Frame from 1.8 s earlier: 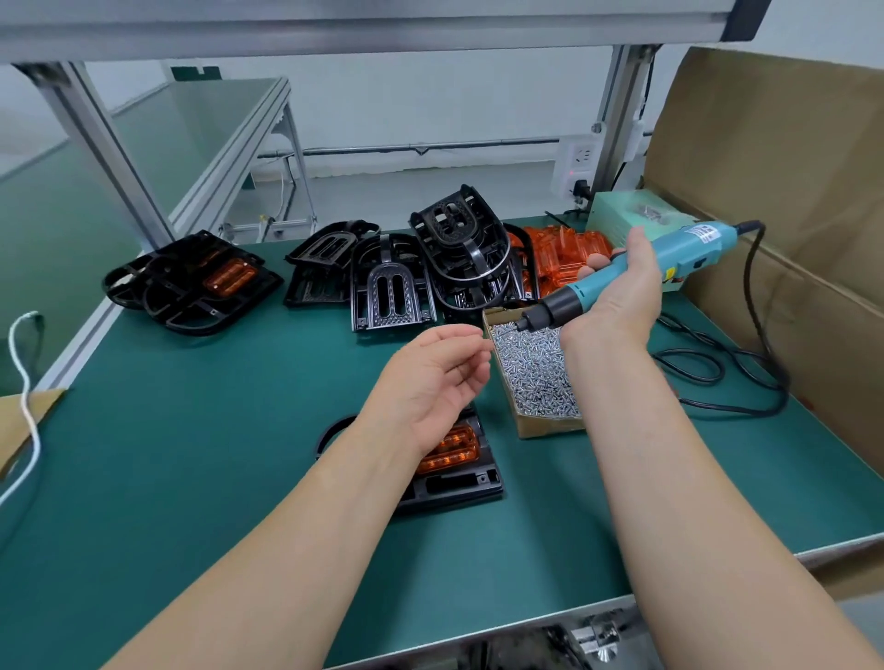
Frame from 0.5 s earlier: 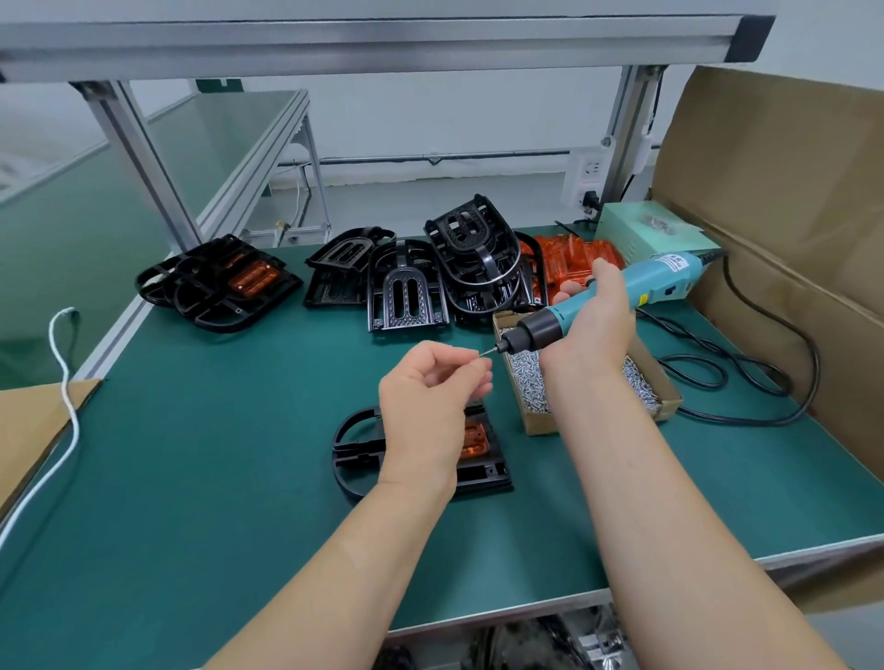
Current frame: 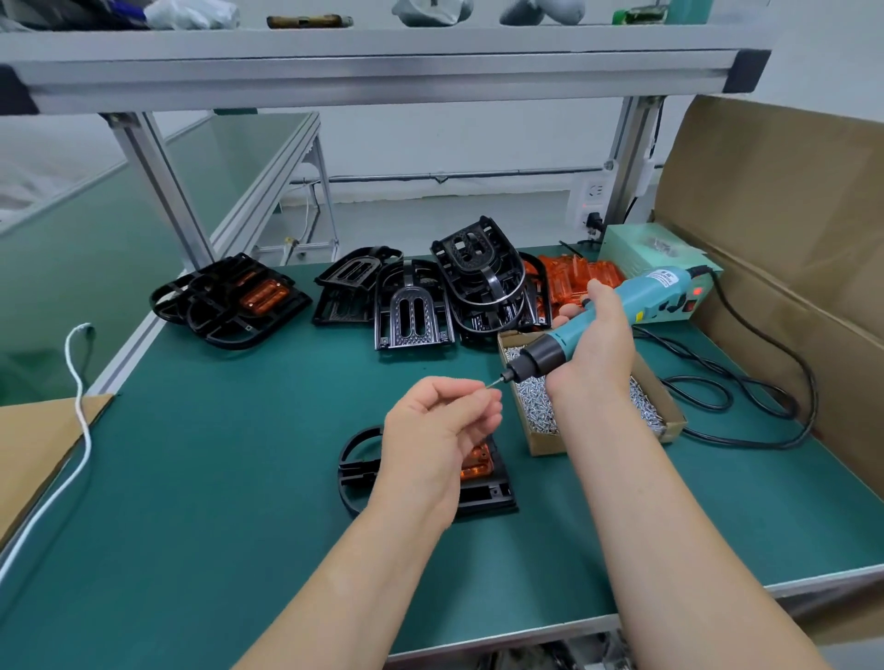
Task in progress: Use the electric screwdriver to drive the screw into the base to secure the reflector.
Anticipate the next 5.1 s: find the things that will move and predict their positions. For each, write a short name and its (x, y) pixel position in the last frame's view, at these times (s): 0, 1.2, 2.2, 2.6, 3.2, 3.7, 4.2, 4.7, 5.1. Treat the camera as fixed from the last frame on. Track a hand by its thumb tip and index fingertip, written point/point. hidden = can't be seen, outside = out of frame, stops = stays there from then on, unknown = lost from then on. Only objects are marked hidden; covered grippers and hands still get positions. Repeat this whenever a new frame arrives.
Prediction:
teal electric screwdriver: (602, 319) (611, 313) (550, 293) (509, 298) (503, 303) (517, 287) (605, 338) (603, 352) (603, 352)
left hand: (490, 398)/(481, 390) (480, 396)/(481, 358) (494, 501)/(469, 423) (492, 500)/(463, 449) (493, 499)/(464, 450) (492, 501)/(461, 452) (512, 481)/(465, 447) (533, 383)/(539, 392) (532, 376)/(544, 384)
right hand: (578, 283)/(583, 293) (583, 280)/(595, 286) (503, 286)/(520, 295) (465, 301)/(485, 308) (458, 313)/(476, 316) (464, 298)/(479, 299) (611, 294)/(599, 313) (598, 313)/(585, 333) (598, 314)/(586, 333)

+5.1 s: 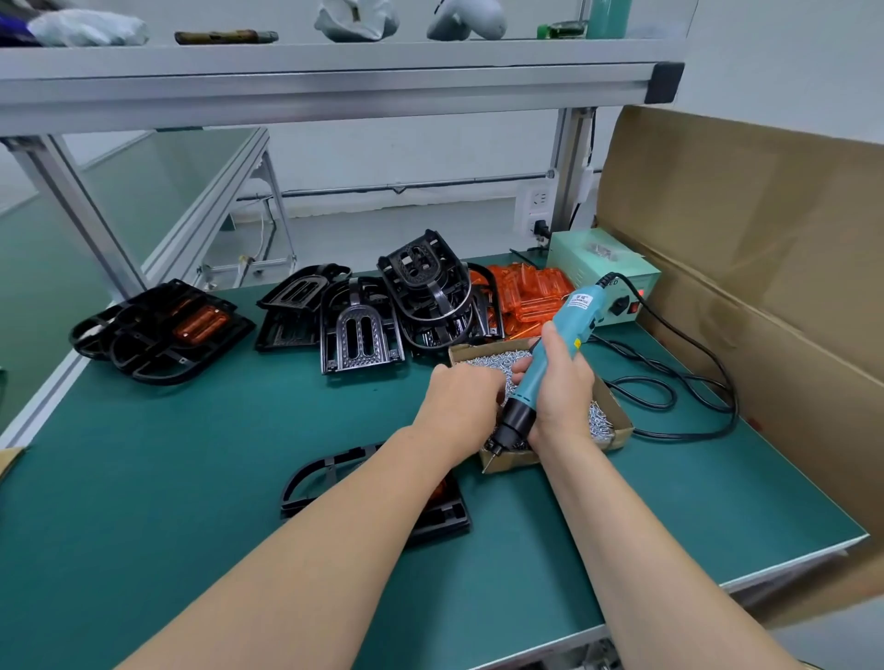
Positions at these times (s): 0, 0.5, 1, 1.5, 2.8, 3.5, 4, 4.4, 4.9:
teal electric screwdriver: (551, 362) (550, 360) (557, 348) (510, 325) (431, 339) (431, 338) (442, 335) stops
small silver screw: hidden hidden hidden (420, 402) (326, 402) (332, 413) (333, 415) (337, 418) (324, 429)
left hand: (484, 391)/(496, 399) (486, 399)/(506, 403) (490, 385)/(514, 376) (411, 404)/(419, 398) (311, 412)/(322, 407) (313, 429)/(327, 422) (334, 421)/(325, 385) (325, 421)/(334, 430) (343, 426)/(348, 429)
right hand: (544, 325)/(534, 344) (541, 322)/(533, 343) (552, 310)/(542, 328) (497, 286)/(498, 301) (416, 302)/(419, 316) (410, 306)/(423, 319) (422, 304)/(437, 314) (425, 293)/(440, 300) (419, 296)/(430, 302)

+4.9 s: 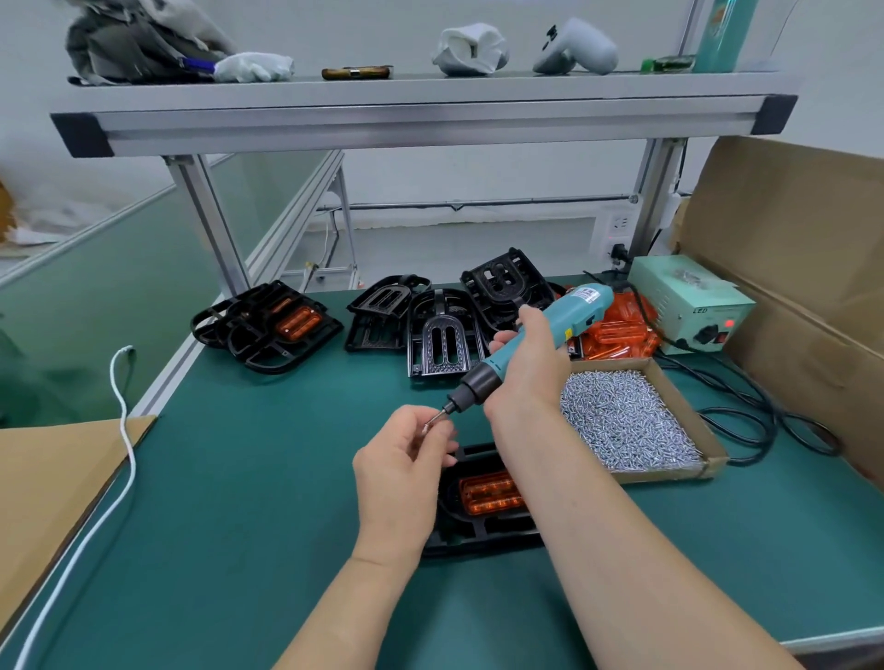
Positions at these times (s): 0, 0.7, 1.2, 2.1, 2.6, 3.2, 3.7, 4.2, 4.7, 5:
teal electric screwdriver: (532, 344) (497, 319) (521, 301) (526, 299) (526, 304) (538, 313) (495, 319) (466, 329) (449, 331) (432, 337)
small silver screw: (427, 427) (462, 477) (444, 453) (446, 450) (447, 451) (456, 458) hidden hidden hidden hidden
left hand: (441, 426)/(451, 429) (486, 538)/(432, 425) (445, 456)/(443, 470) (450, 453)/(440, 468) (451, 456)/(441, 467) (452, 461)/(443, 475) (488, 531)/(427, 424) (497, 539)/(437, 436) (496, 537)/(438, 439) (499, 552)/(449, 439)
right hand: (515, 311)/(520, 317) (458, 312)/(471, 318) (479, 285)/(495, 294) (482, 287)/(494, 294) (482, 290)/(495, 299) (494, 298)/(510, 308) (456, 315)/(470, 321) (426, 339)/(440, 339) (412, 345)/(426, 347) (397, 360)/(410, 358)

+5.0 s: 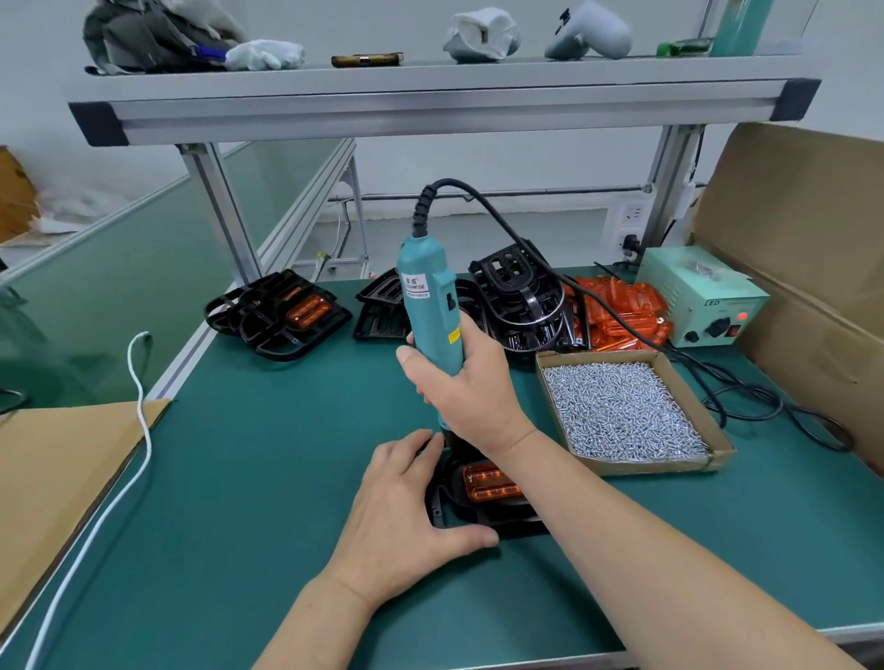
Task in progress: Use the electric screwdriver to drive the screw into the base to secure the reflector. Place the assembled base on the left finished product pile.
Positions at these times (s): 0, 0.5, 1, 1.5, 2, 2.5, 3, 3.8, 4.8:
teal electric screwdriver: (437, 325) (426, 337) (466, 333) (569, 317) (605, 387) stops
black base with orange reflector: (471, 489) (471, 489) (471, 489) (477, 476) (466, 453) (364, 344) (317, 316) (288, 328) (299, 342)
black plastic base: (384, 286) (384, 286) (384, 286) (384, 286) (384, 286) (384, 286) (384, 286) (384, 286) (374, 267)
left hand: (500, 536)/(454, 426) (500, 533)/(468, 448) (500, 530)/(453, 431) (497, 523)/(436, 422) (476, 500)/(418, 407) (381, 379)/(323, 334) (340, 344)/(294, 305) (340, 319)/(324, 304) (356, 296)/(372, 296)
right hand: (402, 347)/(415, 345) (397, 366)/(417, 367) (424, 351)/(434, 350) (531, 293)/(544, 299) (585, 359)/(640, 349) (595, 368)/(624, 350) (600, 365)/(618, 349) stops

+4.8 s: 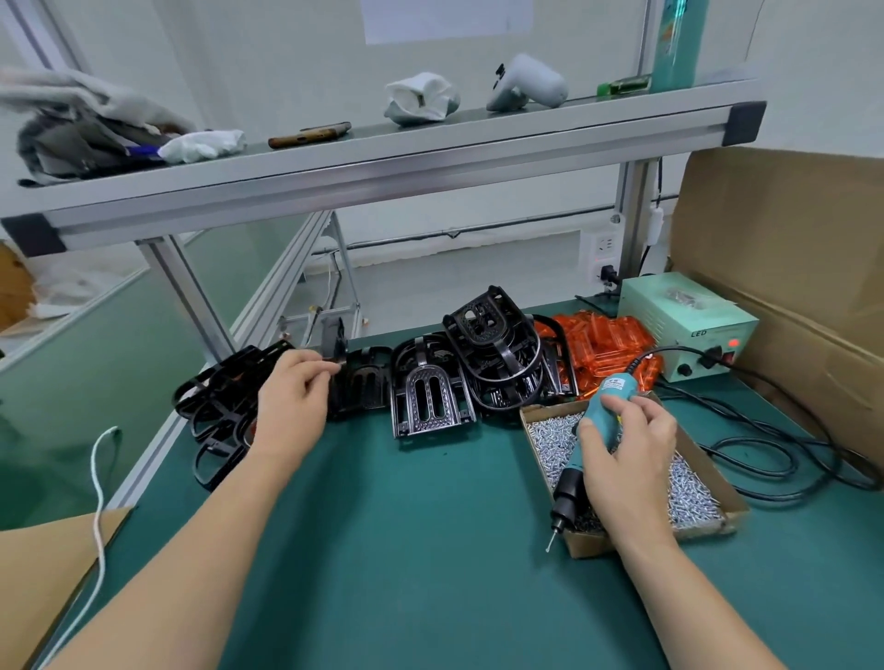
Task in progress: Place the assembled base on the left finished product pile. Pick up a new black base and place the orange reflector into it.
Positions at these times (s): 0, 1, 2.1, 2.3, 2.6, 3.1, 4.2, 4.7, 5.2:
black plastic base: (331, 343) (450, 428) (449, 558) stops
left hand: (319, 372)/(337, 369) (401, 512)/(421, 503) (454, 610)/(432, 501) (461, 621)/(449, 532) (450, 600)/(444, 528) (454, 601)/(444, 531) (449, 595)/(420, 497) (450, 595)/(426, 503) (453, 597)/(448, 528)
right hand: (586, 421)/(601, 399) (478, 428)/(485, 390) (591, 363)/(584, 347) (595, 354)/(586, 339) (588, 361)/(582, 353) (612, 338)/(609, 335) (479, 523)/(470, 511) (478, 535)/(480, 521) (531, 398)/(537, 408)

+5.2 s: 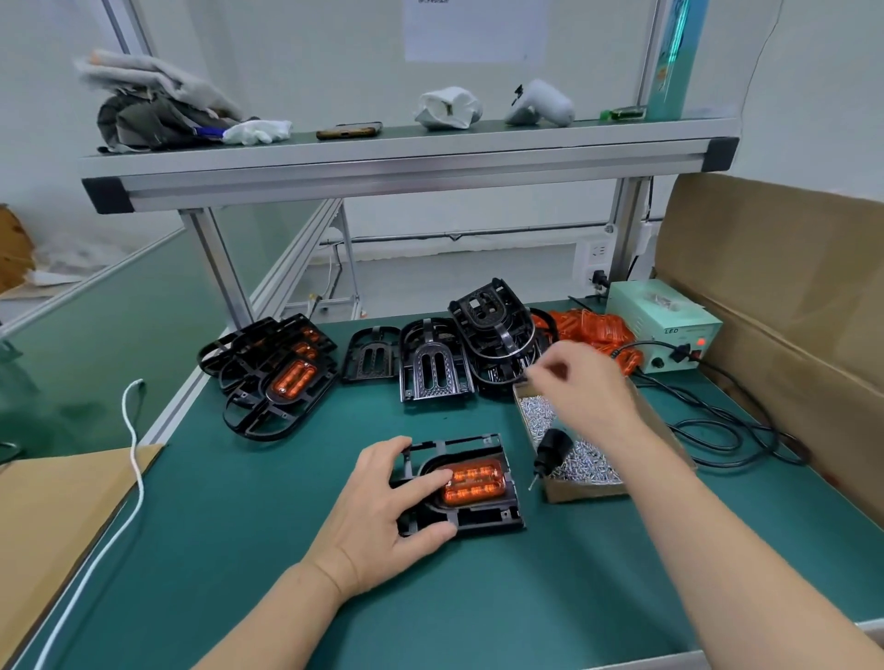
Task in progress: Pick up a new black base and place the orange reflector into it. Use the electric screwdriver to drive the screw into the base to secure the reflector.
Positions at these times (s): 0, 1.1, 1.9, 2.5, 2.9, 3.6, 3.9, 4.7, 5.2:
teal electric screwdriver: (561, 437) (609, 400) (619, 419) (601, 410) (603, 408) (603, 408) (604, 410) (623, 396) (625, 400)
orange reflector: (472, 482) (476, 486) (482, 470) (463, 434) (468, 434) (469, 467) (475, 467) (483, 493) hidden
left hand: (451, 521)/(449, 471) (494, 463)/(517, 465) (487, 444)/(484, 441) (433, 443)/(457, 412) (452, 443)/(460, 434) (443, 442)/(445, 448) (480, 460)/(485, 453) (556, 434)/(560, 421) (558, 426)/(568, 432)
right hand: (526, 368)/(530, 378) (617, 356)/(588, 377) (626, 378)/(594, 389) (600, 373)/(583, 386) (601, 373)/(586, 387) (601, 373)/(584, 388) (606, 374)/(585, 388) (623, 363)/(600, 366) (625, 367)/(599, 369)

